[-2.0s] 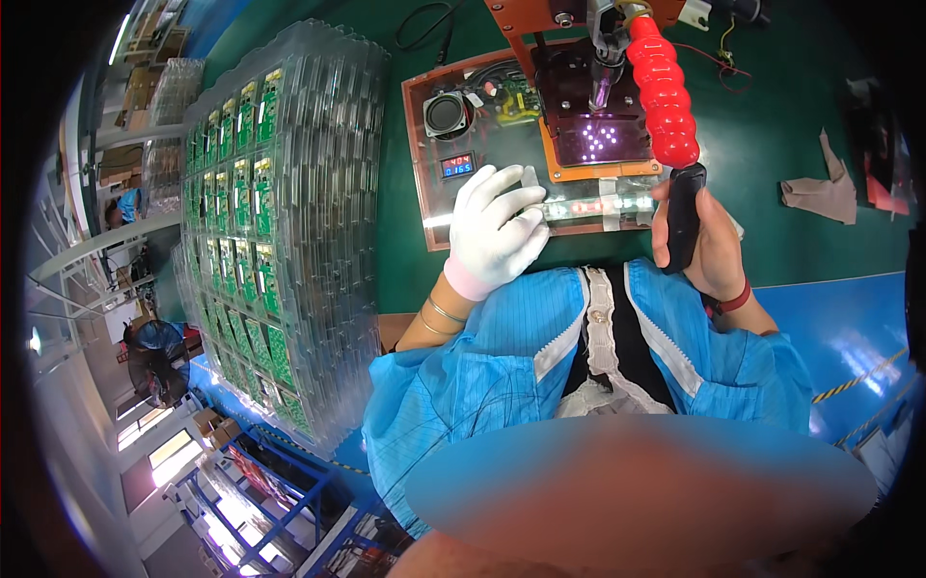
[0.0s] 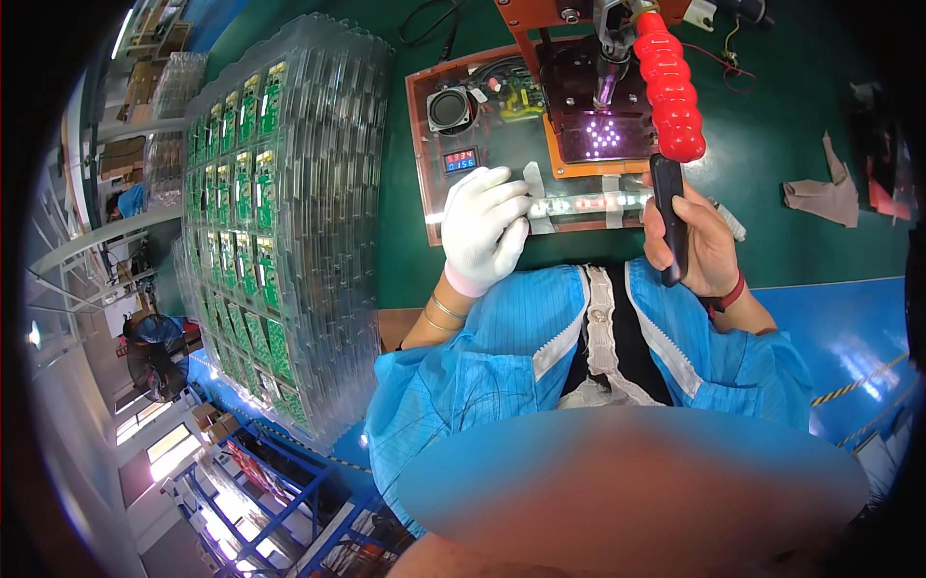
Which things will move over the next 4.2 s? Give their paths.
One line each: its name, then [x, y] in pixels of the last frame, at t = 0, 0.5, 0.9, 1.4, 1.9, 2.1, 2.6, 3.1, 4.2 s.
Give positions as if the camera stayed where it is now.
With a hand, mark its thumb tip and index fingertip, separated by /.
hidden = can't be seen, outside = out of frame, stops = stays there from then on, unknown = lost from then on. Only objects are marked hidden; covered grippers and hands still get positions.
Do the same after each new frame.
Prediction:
black smartphone: [668, 217] [671, 217] [678, 221] [737, 191] [707, 186] [701, 201] [726, 191] [714, 183] hidden
red ribbed clamp lever: [668, 87] [668, 87] [668, 87] [668, 87] [668, 87] [668, 87] [668, 87] [646, 75] hidden
right hand: [673, 197]/[638, 168] [673, 186]/[636, 169] [686, 184]/[645, 179] [704, 196]/[710, 152] [678, 205]/[684, 157] [672, 217]/[677, 171] [700, 204]/[701, 159] [655, 122]/[704, 75] unknown

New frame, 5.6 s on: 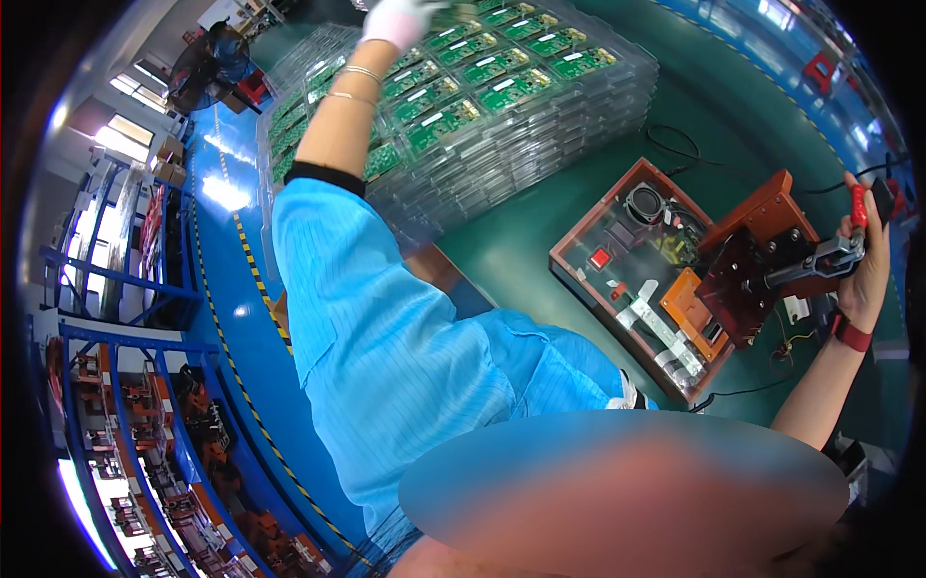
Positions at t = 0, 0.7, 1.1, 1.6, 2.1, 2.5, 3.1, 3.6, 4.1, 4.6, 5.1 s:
black smartphone: [881, 199] [887, 219] [885, 223] hidden hidden hidden hidden hidden [789, 395] [718, 393] [714, 398]
red ribbed clamp lever: [858, 205] [866, 230] [862, 232] hidden hidden hidden hidden hidden [790, 305] [756, 330] [756, 330]
green LED circuit board: hidden hidden outside [633, 196] [666, 264] [687, 317] [697, 322] [698, 314] stops
left hand: [418, 10]/[423, 10] [449, 20]/[455, 18] outside [601, 166]/[620, 174] [639, 265]/[658, 259] [663, 313]/[694, 298] [664, 337]/[693, 314] [638, 290]/[663, 271] [587, 243]/[608, 218] [600, 241]/[624, 222] [601, 241]/[624, 223]
right hand: [868, 199]/[857, 177] [873, 215]/[863, 196] [871, 216]/[862, 195] [867, 205]/[854, 198] [863, 186]/[854, 192] [864, 184]/[855, 191] [861, 180]/[854, 188] [879, 204]/[882, 195] [759, 353]/[788, 332] [695, 387]/[723, 366] [686, 391]/[714, 372]

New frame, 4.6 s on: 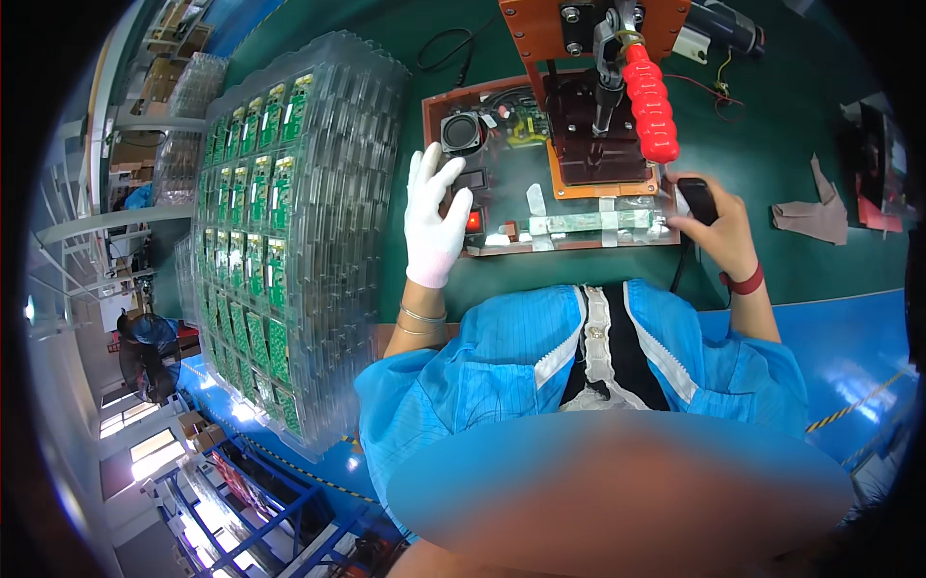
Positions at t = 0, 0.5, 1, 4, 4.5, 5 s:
black smartphone: [697, 199] [700, 207] [704, 189] [702, 190] [698, 230] [723, 185]
right hand: [673, 217]/[678, 171] [669, 227]/[676, 186] [696, 186]/[686, 172] [691, 190]/[683, 176] [693, 232]/[676, 207] [730, 177]/[715, 150]

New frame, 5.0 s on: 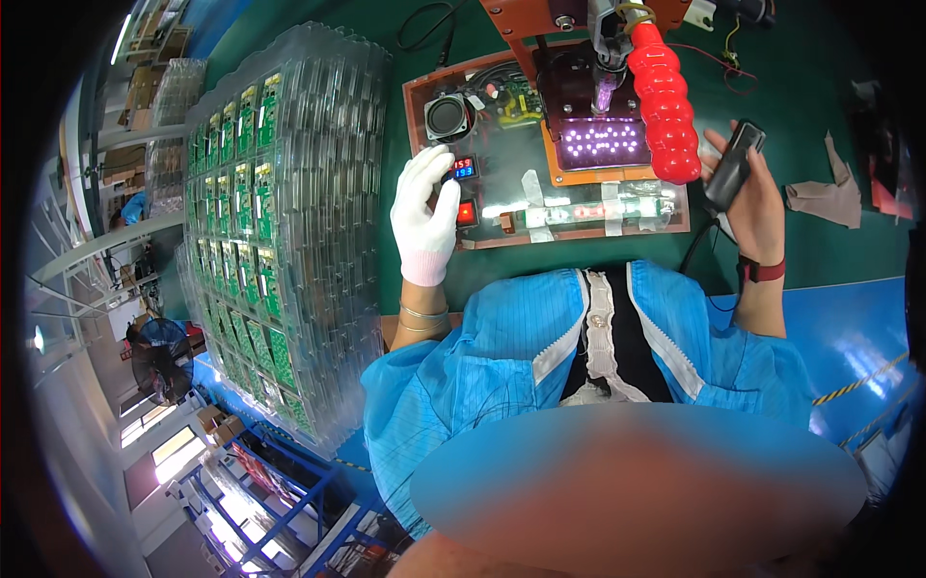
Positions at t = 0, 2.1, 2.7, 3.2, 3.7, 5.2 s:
black smartphone: [734, 165] [731, 160] [729, 159] hidden hidden [676, 240]
right hand: [741, 157]/[724, 126] [725, 167]/[726, 127] [720, 170]/[723, 129] unknown

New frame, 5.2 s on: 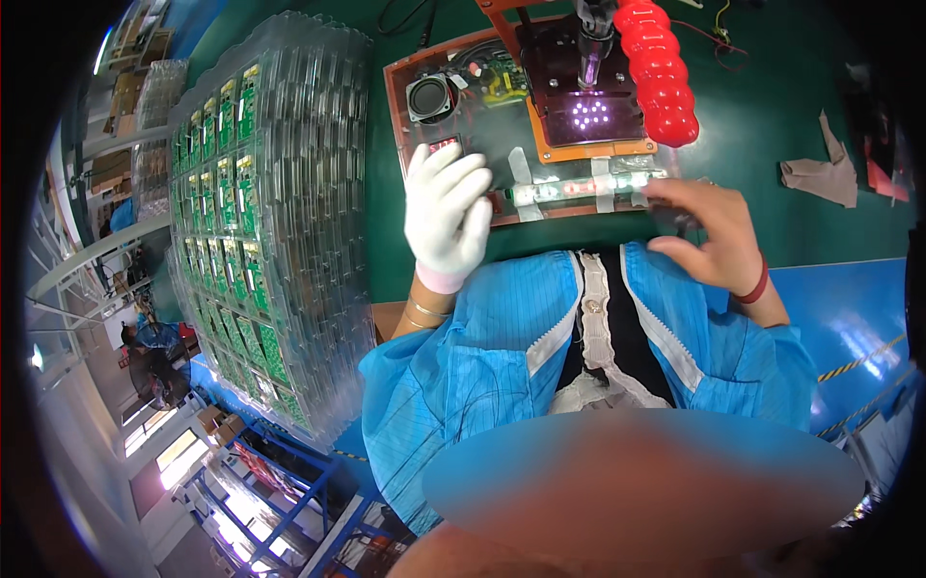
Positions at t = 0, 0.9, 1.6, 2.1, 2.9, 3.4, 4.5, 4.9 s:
black smartphone: [673, 218] [631, 228] [635, 226] [623, 228] [626, 227] [629, 225] stops
left hand: [482, 196]/[488, 172] [542, 208]/[550, 187] [527, 218]/[531, 195] stops
right hand: [659, 237]/[654, 175] [626, 236]/[621, 193] [635, 236]/[634, 188] [621, 242]/[617, 182] [625, 241]/[623, 183] stops

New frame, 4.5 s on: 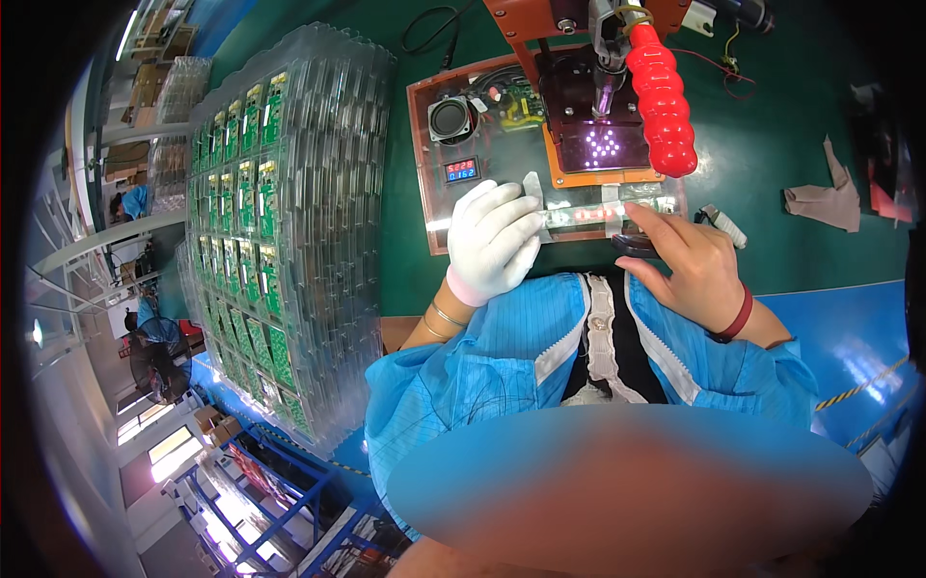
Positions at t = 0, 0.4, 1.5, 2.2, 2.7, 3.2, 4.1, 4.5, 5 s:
black smartphone: [637, 246] [638, 243] [683, 230] [676, 225] [675, 223] [665, 219] [664, 224] [669, 227] [688, 219]
right hand: [630, 258]/[630, 202] [631, 257]/[631, 202] [658, 246]/[647, 200] [688, 184]/[644, 209] [687, 180]/[649, 213] [676, 183]/[639, 191] [670, 200]/[638, 175] [673, 198]/[635, 188] [697, 187]/[652, 176]

